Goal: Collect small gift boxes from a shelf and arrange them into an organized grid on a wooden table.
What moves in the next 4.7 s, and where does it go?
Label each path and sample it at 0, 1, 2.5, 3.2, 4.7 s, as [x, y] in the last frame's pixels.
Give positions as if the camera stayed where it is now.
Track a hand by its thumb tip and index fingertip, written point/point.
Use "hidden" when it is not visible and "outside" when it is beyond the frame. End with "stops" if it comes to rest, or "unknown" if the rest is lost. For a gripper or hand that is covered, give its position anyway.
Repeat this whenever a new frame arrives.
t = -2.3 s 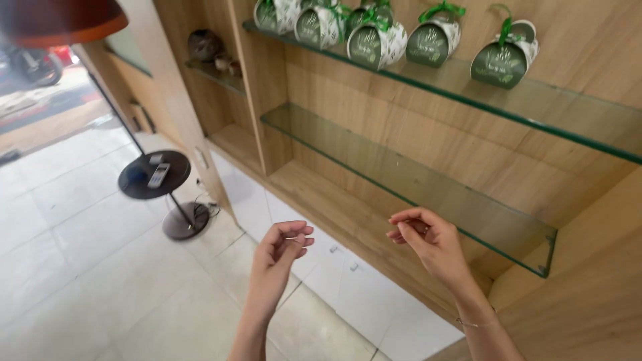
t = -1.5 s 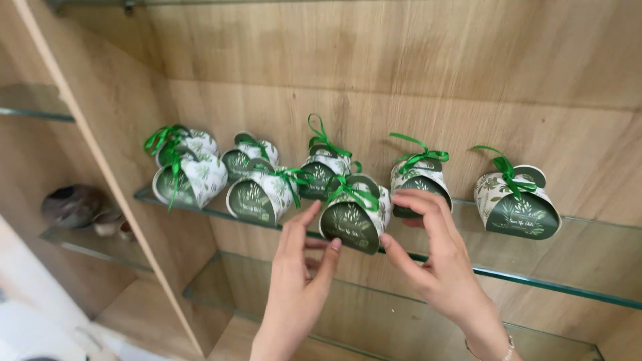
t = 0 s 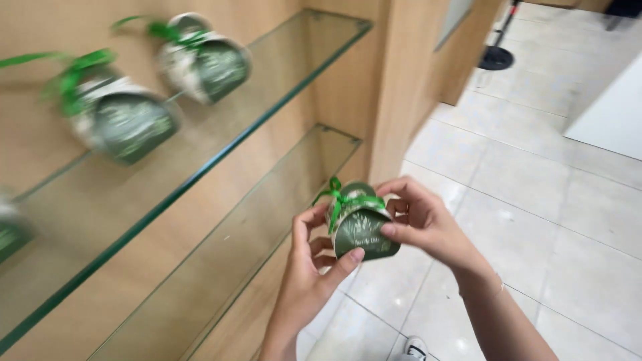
green and white gift box with ribbon: [361, 227] [554, 179] [616, 26] outside outside
left hand: [361, 253]/[327, 206] [559, 178]/[537, 168] [621, 16]/[599, 27] outside outside
right hand: [382, 229]/[376, 197] [566, 181]/[573, 165] [632, 14]/[630, 12] outside outside

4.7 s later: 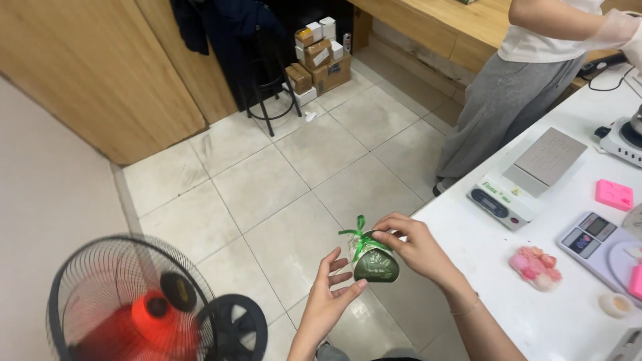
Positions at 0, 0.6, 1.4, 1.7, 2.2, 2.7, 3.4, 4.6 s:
green and white gift box with ribbon: [373, 259] [350, 132] [353, 69] [358, 51] [379, 35] [414, 12] [450, 7] [444, 21]
left hand: [364, 282]/[338, 249] [340, 151]/[339, 147] [342, 92]/[342, 98] [347, 72]/[345, 75] [369, 58]/[365, 59] [398, 34]/[398, 34] [444, 34]/[444, 34] [439, 58]/[433, 62]
right hand: [376, 235]/[372, 234] [359, 119]/[360, 121] [359, 62]/[360, 63] [364, 49]/[365, 51] [385, 37]/[385, 37] [418, 15]/[419, 16] [453, 15]/[453, 14] [444, 33]/[444, 30]

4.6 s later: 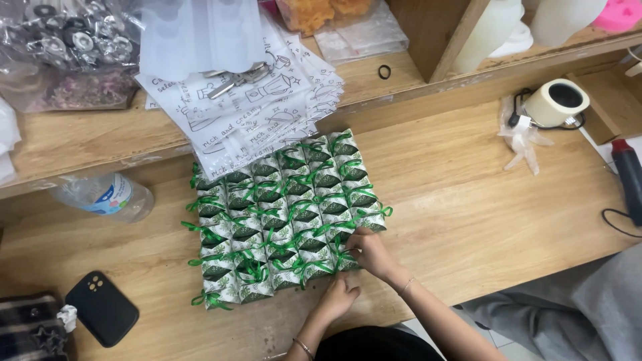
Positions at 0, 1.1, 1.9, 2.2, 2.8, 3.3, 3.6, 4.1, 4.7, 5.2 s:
green and white gift box with ribbon: [347, 256] [302, 260] hidden hidden hidden hidden hidden hidden hidden hidden
left hand: [360, 288]/[346, 272] outside outside outside outside outside unknown
right hand: [352, 252]/[348, 247] [254, 331]/[245, 331] outside outside outside unknown

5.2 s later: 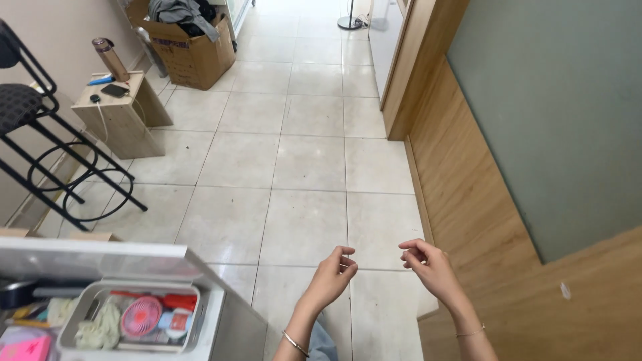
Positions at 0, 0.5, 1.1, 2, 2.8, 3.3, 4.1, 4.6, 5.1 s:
left hand: [354, 266]/[352, 252] [333, 124]/[333, 121] [343, 50]/[342, 50] outside outside outside outside outside outside
right hand: [407, 252]/[401, 249] [378, 132]/[376, 128] [375, 47]/[373, 46] outside outside outside outside outside outside

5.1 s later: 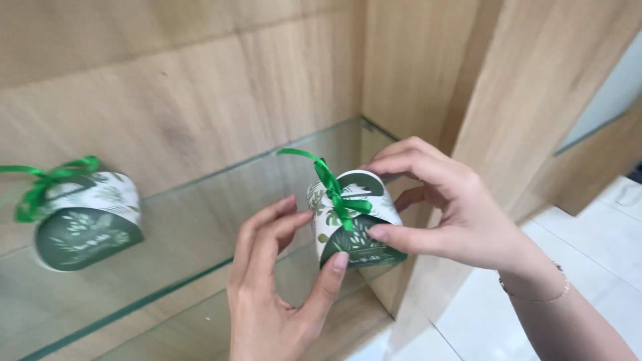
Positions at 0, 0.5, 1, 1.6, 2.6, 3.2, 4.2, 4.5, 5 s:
green and white gift box with ribbon: [357, 223] outside outside outside outside outside outside outside outside
left hand: [340, 255]/[306, 212] outside/[639, 332] outside outside outside outside outside outside outside
right hand: [379, 234]/[367, 178] outside outside outside outside outside outside outside outside

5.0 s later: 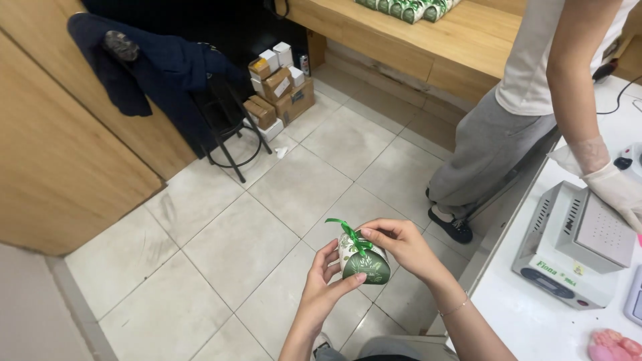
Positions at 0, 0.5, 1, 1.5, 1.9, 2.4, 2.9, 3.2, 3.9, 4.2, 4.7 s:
green and white gift box with ribbon: [363, 259] [334, 163] [325, 102] [364, 63] [410, 29] [440, 31] [424, 43] [422, 45] [421, 37] stops
left hand: [363, 276]/[338, 241] [322, 165]/[319, 155] [314, 102]/[313, 101] [356, 60]/[352, 63] [399, 29]/[396, 31] [398, 40]/[398, 46] [413, 27]/[410, 33] [415, 39]/[411, 46] [410, 55]/[404, 60] [391, 40]/[387, 45] [315, 32]/[312, 38]
right hand: [366, 231]/[357, 233] [338, 146]/[340, 131] [328, 93]/[330, 77] [369, 50]/[371, 45] [415, 22]/[420, 13] [447, 33]/[450, 22] [429, 44]/[433, 34] [423, 45]/[435, 36] [437, 34]/[442, 27] [411, 29]/[411, 27] [323, 13]/[321, 11]

